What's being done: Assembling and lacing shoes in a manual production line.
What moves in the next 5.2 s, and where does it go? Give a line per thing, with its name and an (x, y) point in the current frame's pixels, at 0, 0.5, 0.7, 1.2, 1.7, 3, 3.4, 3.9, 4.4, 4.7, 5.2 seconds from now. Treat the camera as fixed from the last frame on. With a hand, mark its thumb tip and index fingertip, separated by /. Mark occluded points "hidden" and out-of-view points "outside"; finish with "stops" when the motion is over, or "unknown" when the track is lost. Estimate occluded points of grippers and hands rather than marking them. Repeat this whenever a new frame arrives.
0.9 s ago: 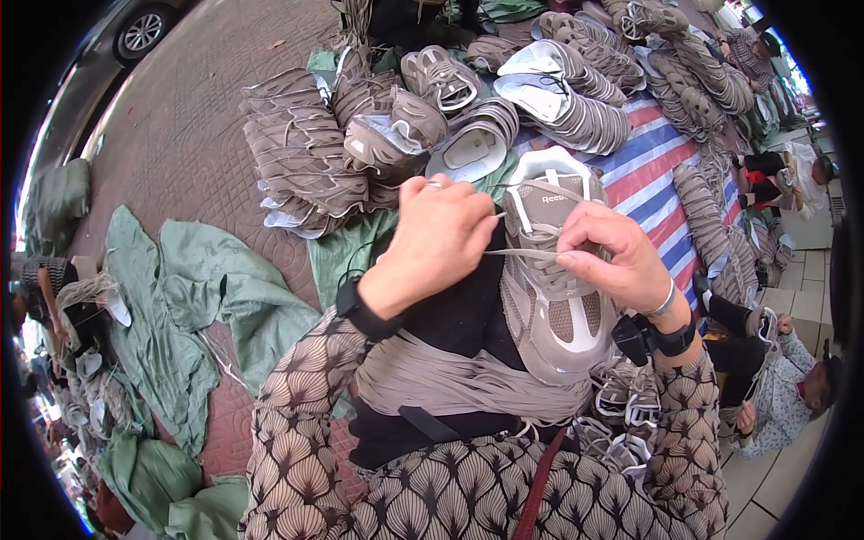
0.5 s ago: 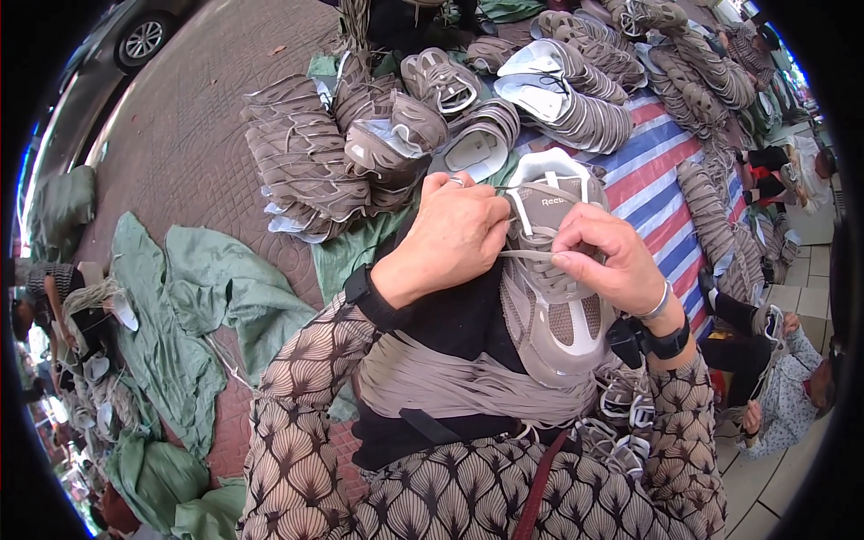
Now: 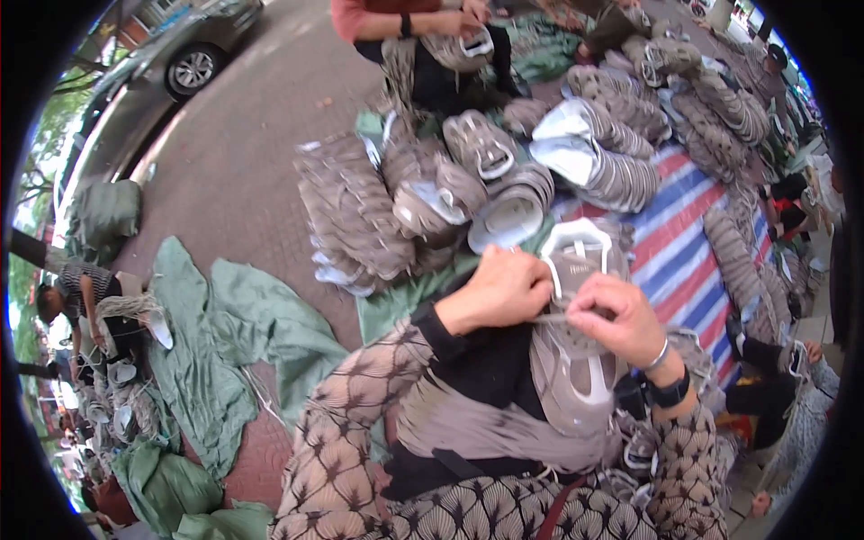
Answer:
nested bunch of laced taupe shoe uppers: (578, 331) (576, 337) (575, 333) (580, 334) (583, 338) (582, 344) (584, 331) (585, 339) (579, 328) (597, 310) (692, 177)
taupe shoelace: (559, 321) (559, 306) (557, 301) (563, 302) (579, 313) (573, 324) (574, 312) (570, 307) (566, 303) (586, 286) hidden
left hand: (545, 288)/(533, 289) (529, 302)/(535, 294) (544, 273)/(541, 276) (531, 240)/(546, 224) (531, 315)/(541, 298) (529, 339)/(529, 325) (548, 410)/(580, 379) (580, 354)/(587, 294) (530, 418)/(572, 384) (511, 395)/(557, 374) (522, 221)/(570, 180)
right hand: (577, 320)/(577, 315) (570, 303)/(570, 302) (571, 291)/(573, 291) (586, 295)/(578, 288) (623, 307)/(612, 297) (612, 336)/(621, 324) (642, 311)/(640, 275) (592, 346)/(594, 315) (616, 293)/(598, 282) (646, 278)/(620, 264) (669, 206)/(672, 197)

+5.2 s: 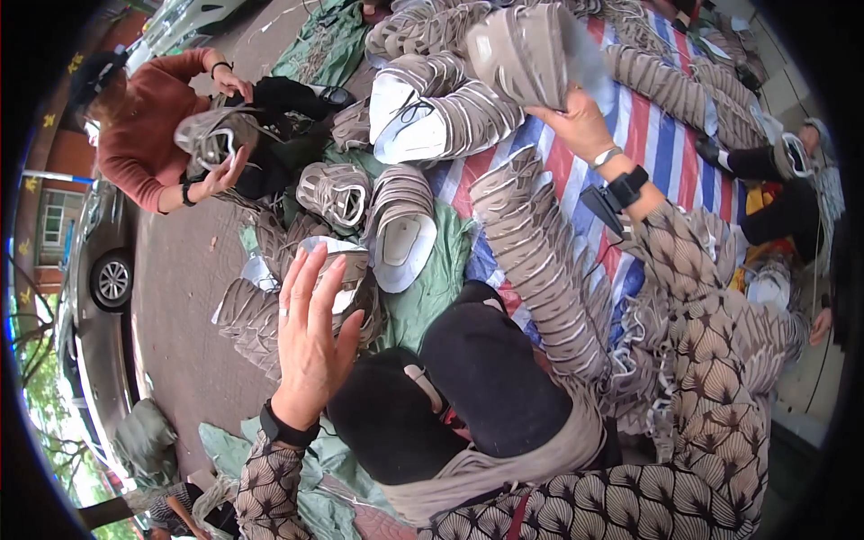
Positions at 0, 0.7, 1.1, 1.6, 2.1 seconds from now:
nested bunch of laced taupe shoe uppers: (533, 57) (538, 178) (529, 178) (526, 176) (503, 167)
nested bunch of unlaced taupe shoe uppers: (401, 232) (401, 232) (401, 232) (408, 219) (454, 309)
left hand: (352, 319)/(343, 262) (345, 298)/(349, 260) (387, 254)/(379, 219) (391, 244)/(384, 224) (442, 293)/(435, 284)
right hand: (533, 112)/(531, 98) (565, 212)/(555, 210) (546, 200)/(535, 191) (554, 198)/(539, 177) (478, 287)/(464, 258)

